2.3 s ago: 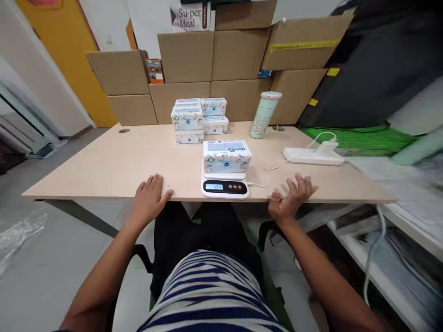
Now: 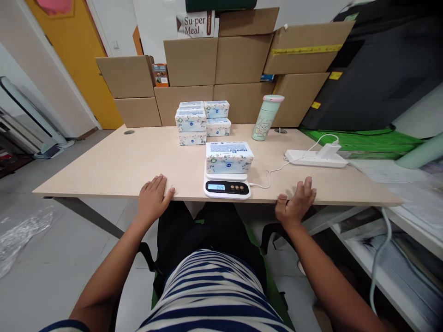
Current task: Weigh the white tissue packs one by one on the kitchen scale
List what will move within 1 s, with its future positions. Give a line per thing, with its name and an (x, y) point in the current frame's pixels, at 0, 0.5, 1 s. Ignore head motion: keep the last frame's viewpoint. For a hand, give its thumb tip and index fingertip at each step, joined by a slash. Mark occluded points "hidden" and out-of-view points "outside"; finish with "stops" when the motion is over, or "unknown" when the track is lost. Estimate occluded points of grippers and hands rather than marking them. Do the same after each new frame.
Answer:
white floral tissue pack: (229, 158) (229, 158) (244, 129)
left hand: (170, 188)/(166, 178) (185, 177)/(181, 164) (238, 127)/(220, 115)

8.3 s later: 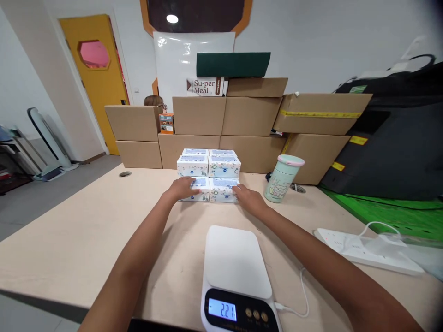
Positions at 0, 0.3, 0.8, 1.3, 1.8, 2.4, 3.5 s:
white floral tissue pack: (196, 189) (195, 191) (188, 197) (241, 243) (242, 240) (249, 241) (249, 241)
left hand: (199, 191)/(195, 180) (197, 197)/(191, 180) (189, 202)/(182, 182) (237, 260)/(236, 218) (244, 249)/(238, 209) (181, 207)/(193, 199) (182, 206)/(193, 197)
right hand: (239, 194)/(232, 190) (251, 198)/(245, 188) (252, 213)/(248, 203) (280, 209)/(286, 191) (305, 214)/(265, 198) (324, 219)/(287, 195) (324, 220)/(292, 198)

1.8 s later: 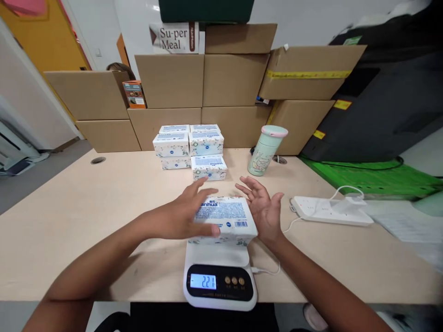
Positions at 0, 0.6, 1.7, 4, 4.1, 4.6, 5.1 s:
white floral tissue pack: (221, 220) (228, 220) (228, 220) (208, 158) (209, 158) (211, 156) (211, 156)
left hand: (220, 232)/(217, 191) (155, 196)/(172, 184) (156, 194)/(172, 182) (200, 169)/(188, 160) (195, 166)/(182, 159) (173, 157)/(169, 134) (168, 160)/(168, 143)
right hand: (282, 189)/(244, 176) (299, 192)/(266, 170) (299, 192)/(271, 173) (221, 164)/(226, 149) (221, 162)/(228, 149) (239, 140)/(252, 126) (244, 134)/(264, 113)

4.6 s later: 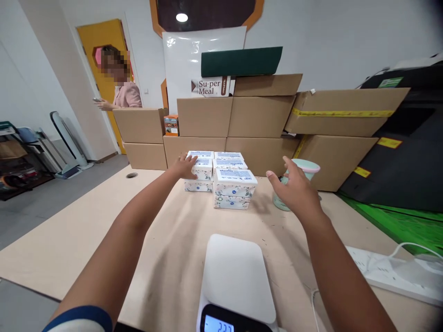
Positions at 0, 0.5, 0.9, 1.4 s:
white floral tissue pack: (199, 170) (198, 170) (197, 170) (198, 186)
left hand: (198, 179)/(197, 157) (193, 181)/(195, 165) (197, 182)/(194, 167) (200, 198)/(198, 169)
right hand: (267, 172)/(281, 158) (273, 166)/(294, 147) (280, 166)/(305, 139) (309, 168)/(337, 131)

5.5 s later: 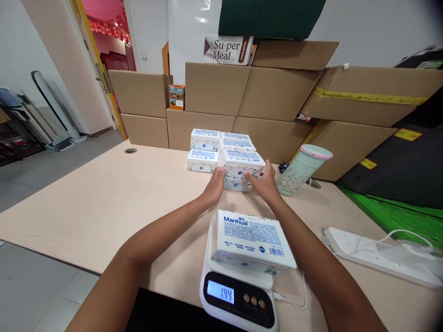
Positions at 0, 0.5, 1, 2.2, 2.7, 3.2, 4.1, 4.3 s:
white floral tissue pack: (251, 242) (251, 242) (251, 242) (237, 193) (243, 196) stops
white digital kitchen scale: (239, 279) (239, 279) (239, 279) (239, 279) (239, 279) (239, 279) (236, 305) (232, 304)
right hand: (244, 172)/(265, 158) (245, 172)/(266, 159) (248, 169)/(268, 157) (263, 215)/(254, 196) (269, 216)/(263, 196) (267, 216)/(258, 218) (238, 267)/(235, 251) (237, 268)/(232, 249)

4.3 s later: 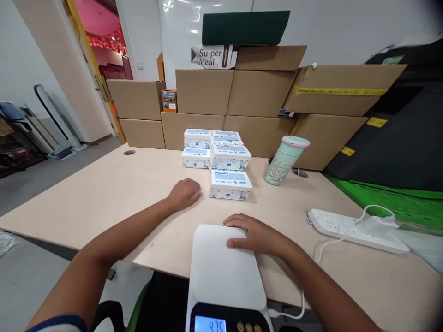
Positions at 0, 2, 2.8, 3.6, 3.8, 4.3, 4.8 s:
white floral tissue pack: (196, 158) (181, 158) (234, 170) (239, 164) (263, 174) (251, 228) (251, 224)
white digital kitchen scale: (226, 284) (239, 276) stops
left hand: (201, 192)/(201, 192) (176, 157)/(158, 137) (219, 184)/(213, 164) (228, 187)/(219, 162) (216, 209)/(207, 179) (200, 248)/(199, 217) (182, 237)/(180, 219)

